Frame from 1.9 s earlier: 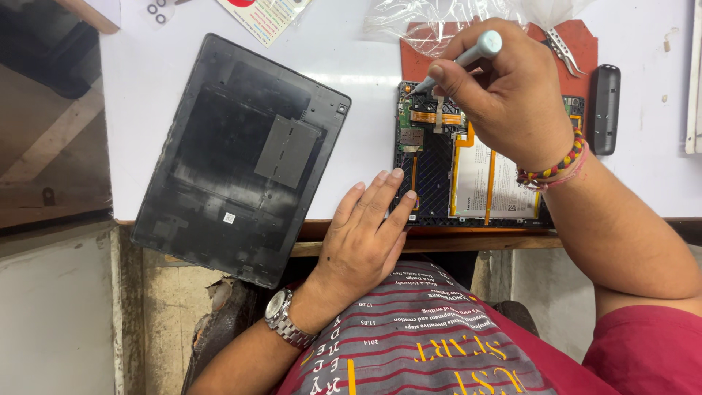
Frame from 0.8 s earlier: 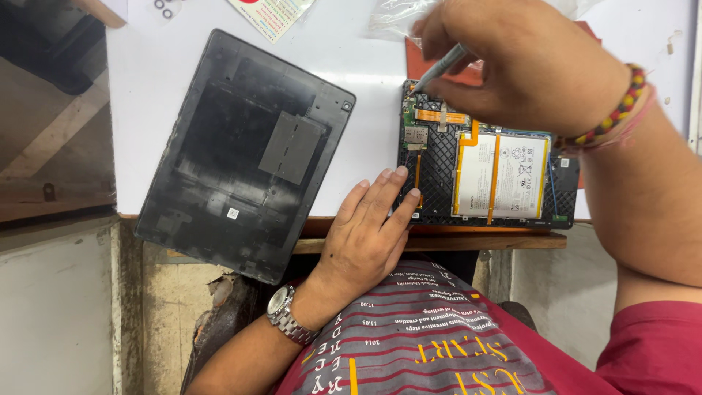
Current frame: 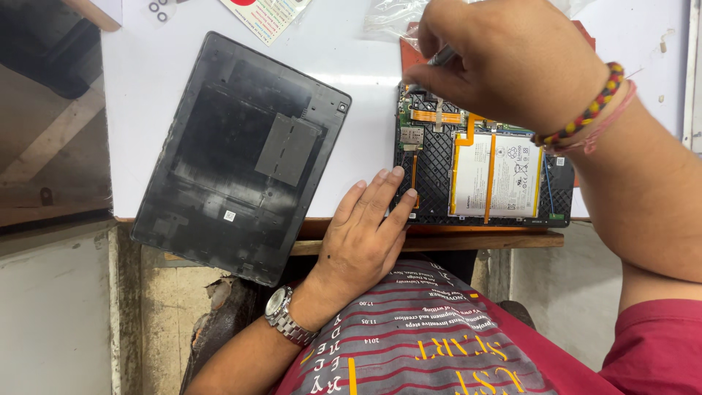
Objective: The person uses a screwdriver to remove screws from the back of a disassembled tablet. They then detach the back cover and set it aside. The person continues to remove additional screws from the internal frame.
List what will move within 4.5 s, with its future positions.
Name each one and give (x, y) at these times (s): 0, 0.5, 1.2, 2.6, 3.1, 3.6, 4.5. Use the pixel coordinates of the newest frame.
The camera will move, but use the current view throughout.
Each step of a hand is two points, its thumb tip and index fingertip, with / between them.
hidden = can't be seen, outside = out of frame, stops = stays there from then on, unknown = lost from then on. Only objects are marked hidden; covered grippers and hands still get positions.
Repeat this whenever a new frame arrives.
light blue precision screwdriver: (441, 57) (443, 64) (449, 74) (436, 69) (423, 72) (423, 77) (467, 113)
black tablet back cover: (241, 159) (241, 159) (241, 159) (242, 143) stops
left hand: (400, 222)/(411, 190) (400, 222)/(412, 189) (400, 221)/(412, 189) (412, 202)/(366, 122) (428, 188)/(381, 114) (425, 184)/(401, 128) (405, 211)/(395, 154)
right hand: (411, 74)/(426, 48) (417, 85)/(427, 53) (433, 99)/(441, 70) (411, 94)/(422, 62) (405, 93)/(413, 70) (410, 98)/(411, 72) (471, 127)/(447, 92)

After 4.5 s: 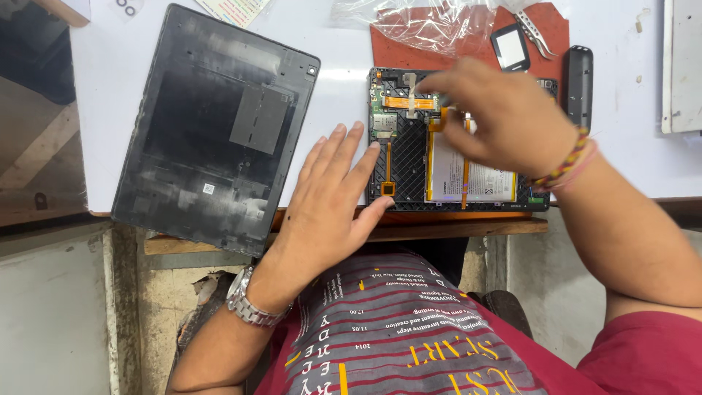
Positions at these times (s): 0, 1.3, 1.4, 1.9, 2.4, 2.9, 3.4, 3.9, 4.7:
light blue precision screwdriver: (444, 101) (480, 196) (479, 196) (485, 203) (484, 200) (476, 131) (429, 108) (432, 108) (444, 125)
narrow black plastic frame strip: hidden hidden hidden (438, 107) (435, 83) (431, 78) (397, 74) hidden hidden
left hand: (387, 203)/(374, 145) (371, 170)/(373, 117) (379, 144)/(381, 91) (384, 110)/(397, 103) (399, 88)/(389, 90) (390, 85)/(387, 81) (382, 65)/(379, 58) (401, 73)/(381, 62) (401, 83)/(380, 69)
right hand: (450, 115)/(423, 80) (470, 191)/(466, 171) (469, 190)/(466, 170) (472, 185)/(470, 175) (469, 183)/(469, 173) (451, 133)/(458, 91) (409, 120)/(413, 70) (413, 114)/(410, 76) (426, 125)/(418, 85)

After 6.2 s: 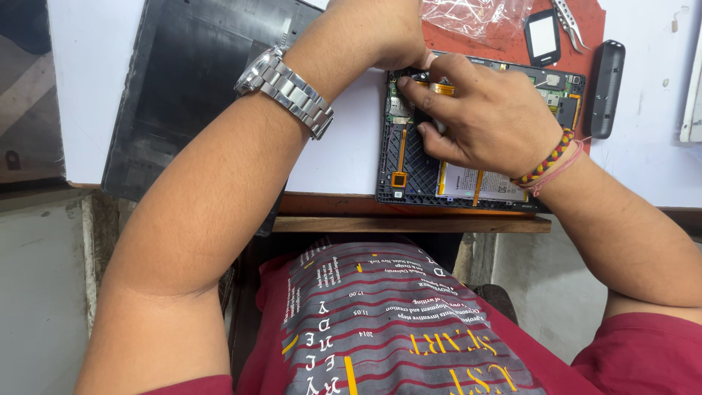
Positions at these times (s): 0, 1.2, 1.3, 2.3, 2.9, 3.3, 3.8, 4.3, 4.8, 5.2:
light blue precision screwdriver: (441, 126) (484, 139) (483, 140) (670, 122) (664, 113) (662, 113) (668, 114) (607, 99) (599, 86) (504, 88)
opened tablet with exposed battery: (477, 136) (468, 138) (468, 139) (456, 144) (455, 142) (457, 142) (457, 141) (457, 144) (458, 142) (463, 142)
right hand: (424, 127)/(407, 88) (456, 142)/(448, 97) (452, 143)/(446, 98) (685, 111)/(676, 117) (671, 99)/(662, 106) (673, 99)/(660, 105) (681, 98)/(666, 106) (587, 106)/(591, 107) (598, 94)/(610, 101) (500, 93)/(509, 77)

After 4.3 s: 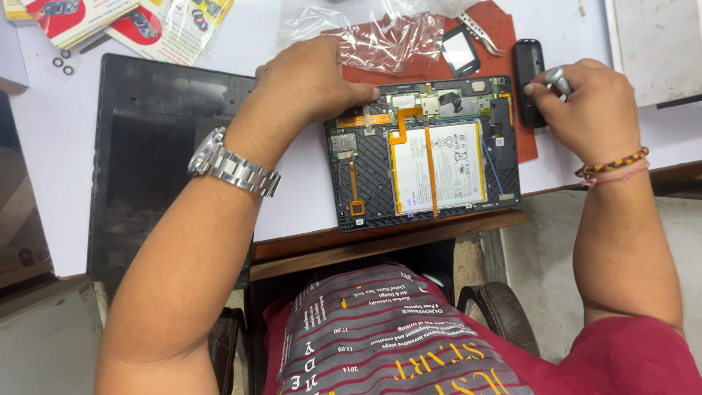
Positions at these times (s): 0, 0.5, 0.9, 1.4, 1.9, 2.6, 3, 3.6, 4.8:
light blue precision screwdriver: (556, 79) (545, 69) (449, 94) (443, 127) (446, 113) (451, 84) (435, 80) (449, 83) (529, 42)
narrow black plastic frame strip: (388, 89) (389, 89) (395, 88) (396, 88) (397, 86) (401, 85) (403, 84) stops
left hand: (373, 97)/(339, 65) (377, 97)/(342, 66) (380, 96)/(343, 65) (381, 100)/(344, 69) (388, 95)/(348, 67) (390, 93)/(349, 60) (394, 93)/(351, 60) (397, 91)/(355, 64) (398, 88)/(357, 63)
right hand: (539, 90)/(544, 90) (546, 77)/(560, 80) (447, 100)/(450, 83) (438, 119)/(436, 96) (433, 112)/(428, 87) (445, 93)/(439, 72) (439, 91)/(434, 68) (455, 92)/(434, 75) (530, 34)/(519, 32)

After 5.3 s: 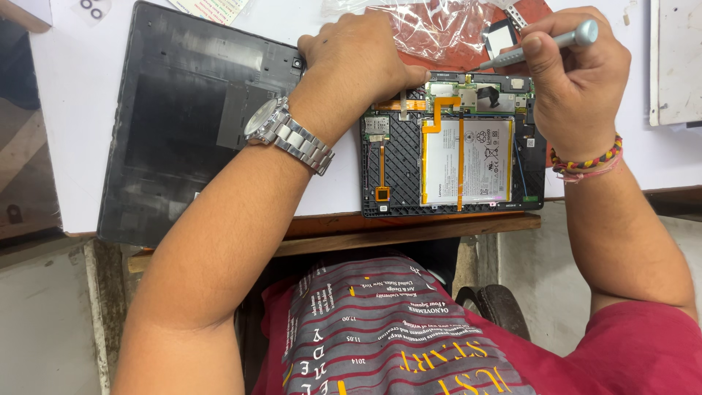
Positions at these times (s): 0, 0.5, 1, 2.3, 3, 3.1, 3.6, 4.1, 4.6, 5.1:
light blue precision screwdriver: (532, 52) (530, 54) (526, 44) (503, 40) (504, 36) (510, 39) (510, 42) (569, 42) (595, 102) (582, 86)
left hand: (426, 81)/(387, 50) (428, 80)/(387, 49) (426, 83)/(387, 52) (425, 83)/(386, 51) (422, 81)/(382, 48) (424, 81)/(384, 49) (421, 82)/(377, 47) (420, 81)/(379, 37) (413, 79)/(378, 42) (413, 78)/(374, 45)
right hand: (536, 43)/(530, 44) (528, 50)/(526, 48) (505, 57)/(525, 35) (486, 52)/(501, 28) (482, 52)/(500, 24) (488, 53)/(510, 24) (484, 59)/(496, 21) (573, 73)/(591, 47) (568, 113)/(585, 84) (565, 93)/(572, 75)

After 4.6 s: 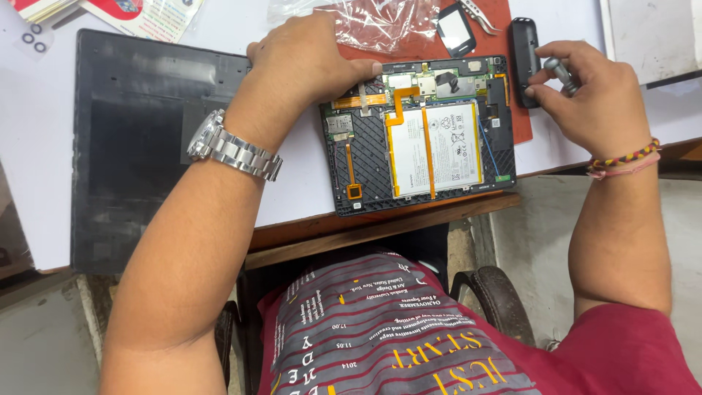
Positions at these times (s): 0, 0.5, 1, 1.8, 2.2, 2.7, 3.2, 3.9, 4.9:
light blue precision screwdriver: (559, 74) (544, 59) (422, 47) (426, 69) (417, 77) (473, 33) (444, 35) (447, 37) (454, 28)
right hand: (535, 88)/(547, 58) (530, 68)/(533, 50) (410, 65)/(406, 40) (415, 77)/(412, 60) (417, 79)/(406, 66) (473, 16)/(465, 4) (451, 32)/(454, 16) (448, 30)/(456, 18) (445, 32)/(460, 13)

